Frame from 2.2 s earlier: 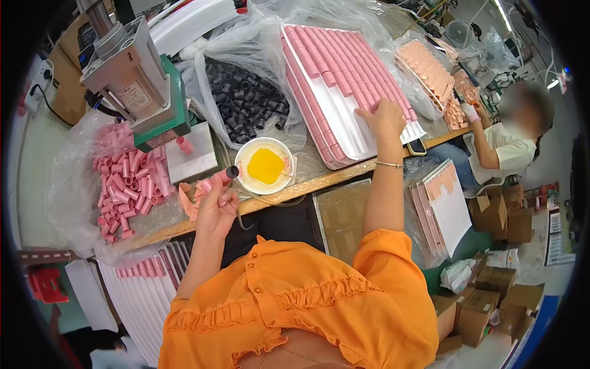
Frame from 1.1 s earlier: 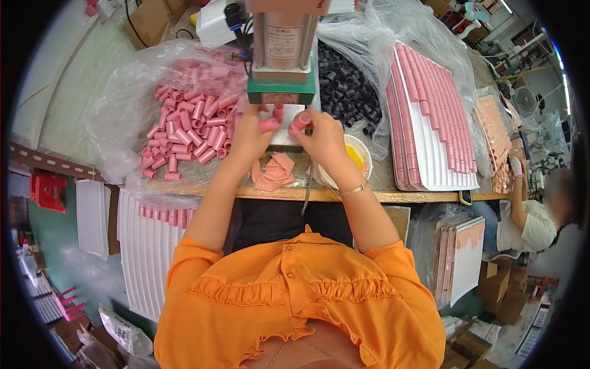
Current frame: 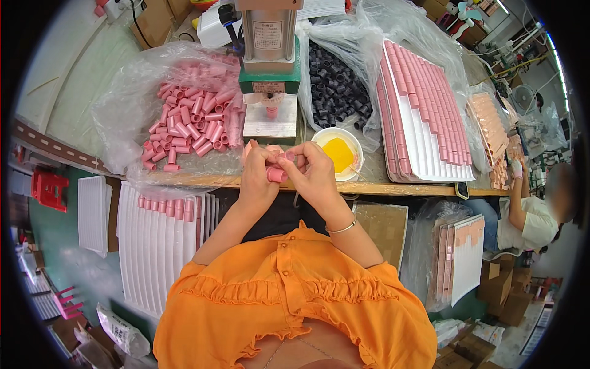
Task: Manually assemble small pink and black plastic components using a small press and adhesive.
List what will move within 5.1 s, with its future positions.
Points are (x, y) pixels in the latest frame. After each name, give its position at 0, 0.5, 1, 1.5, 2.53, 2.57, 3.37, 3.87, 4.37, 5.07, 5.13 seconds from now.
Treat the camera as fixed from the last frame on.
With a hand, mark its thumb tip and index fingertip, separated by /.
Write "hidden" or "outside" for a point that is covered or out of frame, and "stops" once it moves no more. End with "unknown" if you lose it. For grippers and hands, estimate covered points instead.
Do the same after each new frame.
pink tube assembly: hidden hidden (172, 161) (279, 170) (283, 160) (285, 160) (267, 172) (249, 121) (242, 129) (231, 142) (235, 152)
pink plastic sleeve: (276, 173) (172, 159) (170, 152) (280, 159) (282, 149) (283, 148) (273, 163) (249, 112) (255, 106) (232, 132) (234, 139)
pink plastic sleeve: hidden hidden (189, 147) (300, 161) (303, 150) (304, 150) (282, 156) (305, 125) (276, 104) (252, 138) (258, 145)
black plastic insert: hidden (347, 120) (353, 136) (331, 158) (312, 143) (313, 143) (291, 156) hidden hidden hidden hidden
pink plastic tube: hidden hidden hidden hidden (450, 157) (449, 158) (303, 158) (295, 133) hidden hidden hidden
left hand: (281, 163)/(273, 158) (177, 158)/(165, 153) (191, 156)/(180, 146) (294, 172)/(290, 160) (301, 160)/(293, 149) (304, 160)/(295, 149) (278, 167)/(281, 155) (264, 122)/(258, 111) (263, 105)/(257, 89) (254, 149)/(241, 131) (258, 159)/(244, 139)
right hand: (283, 160)/(292, 157) (349, 120)/(350, 116) (357, 139)/(358, 136) (334, 163)/(336, 159) (440, 151)/(451, 155) (440, 154)/(450, 158) (305, 167)/(303, 147) (290, 138)/(297, 130) (273, 117)/(279, 111) (269, 139)/(278, 119) (263, 152)/(269, 131)

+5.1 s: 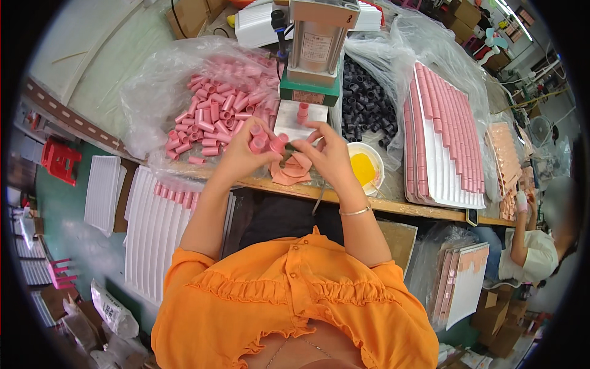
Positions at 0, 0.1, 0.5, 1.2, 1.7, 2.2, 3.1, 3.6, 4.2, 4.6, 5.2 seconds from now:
pink tube assembly: (257, 145) (261, 155) (266, 199) (171, 200) (156, 185) (149, 183) hidden hidden hidden hidden hidden
pink plastic sleeve: (259, 135) (261, 142) (272, 183) (175, 192) (148, 178) (140, 182) hidden hidden hidden hidden hidden
pink plastic sleeve: (278, 143) (284, 151) (295, 197) hidden hidden hidden hidden hidden hidden hidden hidden
black plastic insert: hidden hidden hidden hidden hidden (380, 114) (396, 168) (389, 167) (353, 170) (343, 170) (331, 167)
pink plastic sleeve: hidden hidden hidden hidden hidden hidden (198, 162) (244, 156) (310, 163) (330, 167) (317, 162)
left hand: (279, 154)/(268, 135) (282, 164)/(270, 143) (292, 207)/(282, 183) (184, 196)/(173, 192) (157, 180)/(149, 182) (137, 185)/(133, 178) (197, 166)/(196, 159) (247, 168)/(244, 155) (311, 173)/(312, 158) (328, 169)/(332, 165) (312, 164)/(317, 158)
right hand: (295, 146)/(305, 128) (288, 158)/(295, 139) (292, 198)/(296, 194) (298, 165)/(304, 183) (377, 111)/(383, 112) (377, 119)/(381, 113) (402, 166)/(394, 159) (387, 171)/(388, 170) (354, 175)/(356, 171) (346, 179)/(351, 175) (446, 156)/(456, 159)

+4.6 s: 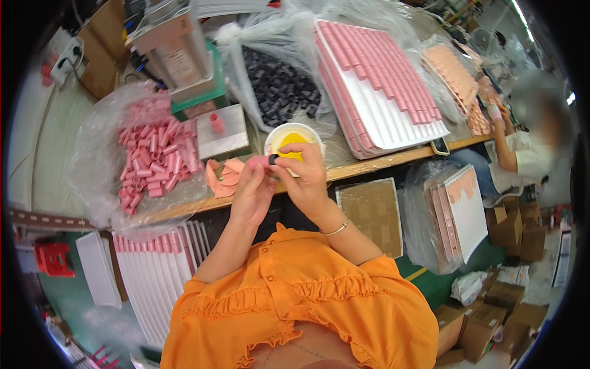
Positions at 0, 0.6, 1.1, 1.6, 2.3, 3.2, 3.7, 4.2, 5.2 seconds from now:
black plastic insert: (273, 160) (263, 161) (247, 156) hidden hidden hidden hidden hidden hidden
pink plastic sleeve: (261, 161) (247, 162) (230, 158) (233, 174) (201, 169) (176, 184) hidden hidden (233, 183)
pink plastic tube: hidden (398, 97) (303, 135) (249, 173) hidden hidden hidden hidden hidden
black plastic insert: hidden hidden hidden hidden hidden hidden (300, 105) (327, 130) (301, 152)
pink plastic sleeve: hidden hidden hidden hidden hidden hidden hidden (164, 192) (254, 172)
left hand: (258, 165)/(263, 159) (242, 166)/(246, 158) (227, 161)/(226, 153) (239, 178)/(228, 166) (204, 173)/(202, 152) (183, 185)/(174, 181) (160, 199)/(157, 191) (165, 197)/(161, 192) (254, 183)/(254, 171)
right hand: (278, 167)/(280, 162) (387, 100)/(399, 99) (309, 144)/(315, 127) (256, 178)/(248, 165) (238, 151)/(242, 124) (289, 133)/(289, 126) (300, 110)/(300, 102) (330, 123)/(335, 128) (307, 156)/(308, 151)

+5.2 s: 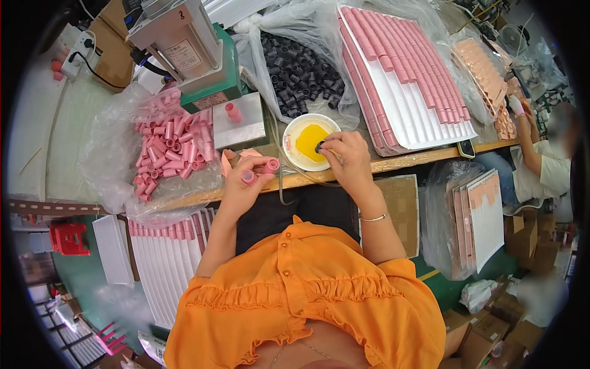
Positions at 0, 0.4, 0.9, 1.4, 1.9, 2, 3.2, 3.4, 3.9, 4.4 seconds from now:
pink plastic sleeve: (248, 176) (249, 172) (280, 173) (261, 171) (259, 204) (254, 202) (257, 181) (260, 185) hidden hidden
black plastic insert: (320, 148) (305, 147) (306, 156) (290, 155) hidden hidden hidden hidden hidden hidden
pink plastic sleeve: (270, 166) (273, 162) (294, 162) (279, 162) (273, 194) (268, 192) (276, 176) (275, 176) hidden hidden
pink plastic tube: hidden hidden hidden (445, 108) (286, 194) (281, 192) hidden hidden hidden hidden
left hand: (270, 177)/(270, 165) (275, 174)/(272, 161) (297, 170)/(295, 155) (285, 171)/(283, 155) (271, 196)/(273, 182) (270, 197)/(269, 183) (280, 192)/(262, 179) (276, 181)/(262, 169) (182, 170)/(171, 164) (181, 176)/(174, 167)
right hand: (326, 152)/(327, 147) (311, 153)/(312, 150) (344, 145)/(350, 131) (429, 104)/(438, 109) (291, 198)/(290, 187) (286, 198)/(283, 188) (274, 178)/(279, 168) (273, 182)/(281, 165) (344, 106)/(338, 103) (340, 101)/(334, 93)

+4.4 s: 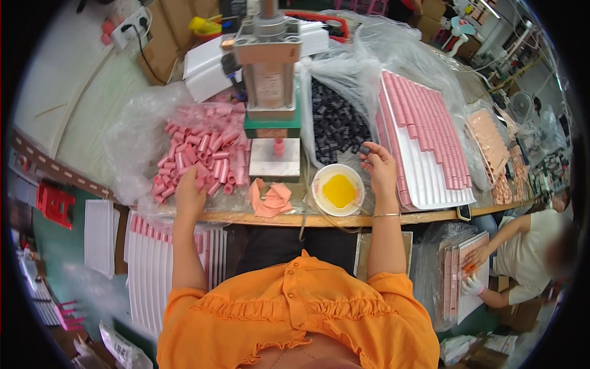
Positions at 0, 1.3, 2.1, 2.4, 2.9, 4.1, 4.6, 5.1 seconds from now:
pink plastic sleeve: hidden (306, 211) (272, 198) (268, 189) (259, 191) (249, 221) (308, 209) (235, 208)
pink plastic sleeve: hidden hidden (273, 185) (270, 176) (260, 180) (258, 217) (316, 204) (238, 201)
black plastic insert: (365, 150) (325, 189) (297, 191) (301, 178) (290, 185) hidden hidden hidden
pink plastic sleeve: (200, 180) (310, 183) (288, 179) (288, 169) (279, 174) (265, 230) (329, 213) (251, 200)
pink plastic tube: hidden hidden (456, 183) (461, 192) (301, 191) hidden hidden hidden
left hand: (205, 185)/(201, 174) (309, 188)/(313, 183) (285, 183)/(282, 168) (291, 175)/(273, 166) (281, 181)/(267, 175) (266, 238)/(261, 216) (328, 222)/(319, 207) (251, 214)/(240, 204)
right hand: (368, 153)/(365, 145) (330, 200)/(335, 197) (444, 180)/(455, 183) (452, 182)/(457, 189) (294, 196)/(295, 179) (455, 109)/(464, 98) (333, 212)/(335, 200) (309, 222)/(312, 206)

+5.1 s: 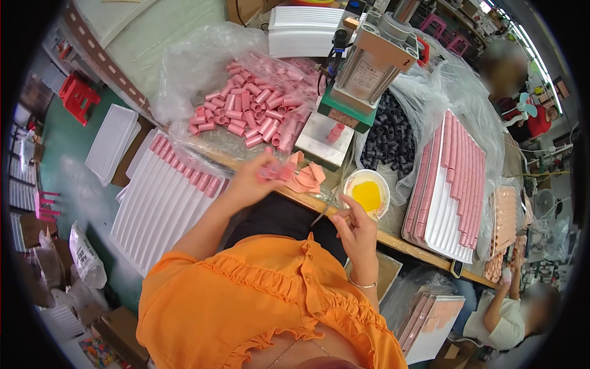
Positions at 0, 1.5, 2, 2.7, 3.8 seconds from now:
left hand: (281, 184)/(274, 171) (197, 99)/(195, 90) (358, 22)/(360, 15) (358, 24)/(349, 30) (254, 14)/(252, 15)
right hand: (332, 215)/(340, 203) (350, 205)/(353, 198) (392, 213)/(394, 210) (399, 202)/(400, 199) (400, 204)/(402, 200)

